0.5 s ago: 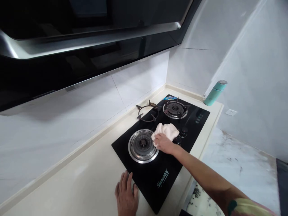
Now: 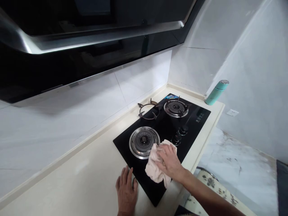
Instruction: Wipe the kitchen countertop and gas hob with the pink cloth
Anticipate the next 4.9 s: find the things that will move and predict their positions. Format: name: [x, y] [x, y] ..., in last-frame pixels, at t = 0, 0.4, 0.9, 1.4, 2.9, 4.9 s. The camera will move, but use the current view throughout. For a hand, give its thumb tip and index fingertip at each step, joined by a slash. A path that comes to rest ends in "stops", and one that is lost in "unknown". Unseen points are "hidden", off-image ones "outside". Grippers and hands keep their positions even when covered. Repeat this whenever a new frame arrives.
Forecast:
pink cloth: [160, 162] [173, 165] [198, 136] [178, 178] [158, 179] [158, 168]
left hand: [132, 180]/[132, 169] [133, 180]/[132, 169] [133, 179]/[132, 169] [125, 198]/[126, 186] outside outside
right hand: [155, 166]/[155, 157] [173, 167]/[171, 160] [197, 135]/[200, 131] [174, 176]/[177, 167] [167, 175]/[169, 162] [149, 168]/[150, 160]

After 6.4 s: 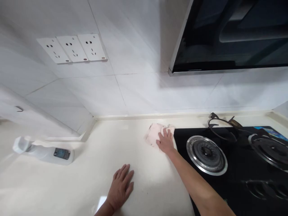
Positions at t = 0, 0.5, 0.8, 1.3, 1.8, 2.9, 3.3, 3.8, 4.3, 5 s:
pink cloth: [159, 136] [161, 147] [171, 196] [153, 140] [145, 164] [147, 163] [137, 149] [84, 165] [144, 173] [40, 211]
right hand: [157, 141]/[159, 134] [164, 155]/[164, 149] [177, 212]/[173, 202] [152, 145]/[153, 140] [149, 175]/[146, 164] [179, 170]/[183, 159] [182, 171]/[184, 159] stops

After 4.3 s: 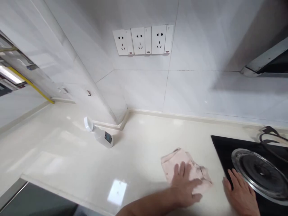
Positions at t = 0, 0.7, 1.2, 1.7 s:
pink cloth: [184, 172] [93, 178] [123, 188] outside
left hand: [201, 198]/[201, 180] [108, 173]/[103, 166] [137, 189]/[133, 176] outside
right hand: [226, 182]/[229, 170] [226, 183]/[230, 171] [227, 182]/[229, 170] [232, 189]/[229, 174]

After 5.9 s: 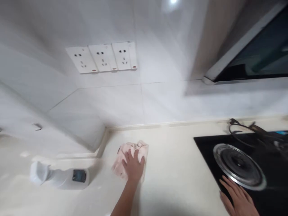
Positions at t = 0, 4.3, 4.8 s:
pink cloth: [131, 160] [215, 170] [206, 154]
right hand: [222, 196]/[219, 182] [210, 167]/[207, 160] [202, 151]/[201, 147]

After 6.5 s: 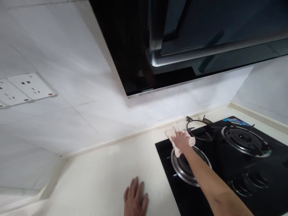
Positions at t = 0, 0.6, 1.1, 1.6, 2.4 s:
pink cloth: [180, 140] [179, 184] [214, 168] [188, 144] [167, 155]
right hand: [172, 137]/[175, 134] [174, 189]/[172, 179] [207, 157]/[210, 156] [183, 141]/[182, 138] [155, 158]/[156, 150]

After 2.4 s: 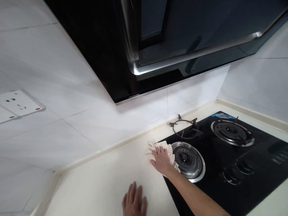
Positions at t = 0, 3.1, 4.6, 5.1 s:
pink cloth: [162, 156] [220, 151] [245, 178] [233, 160]
right hand: [151, 161]/[152, 152] [205, 157]/[205, 149] [240, 176]/[238, 173] [225, 157]/[221, 154]

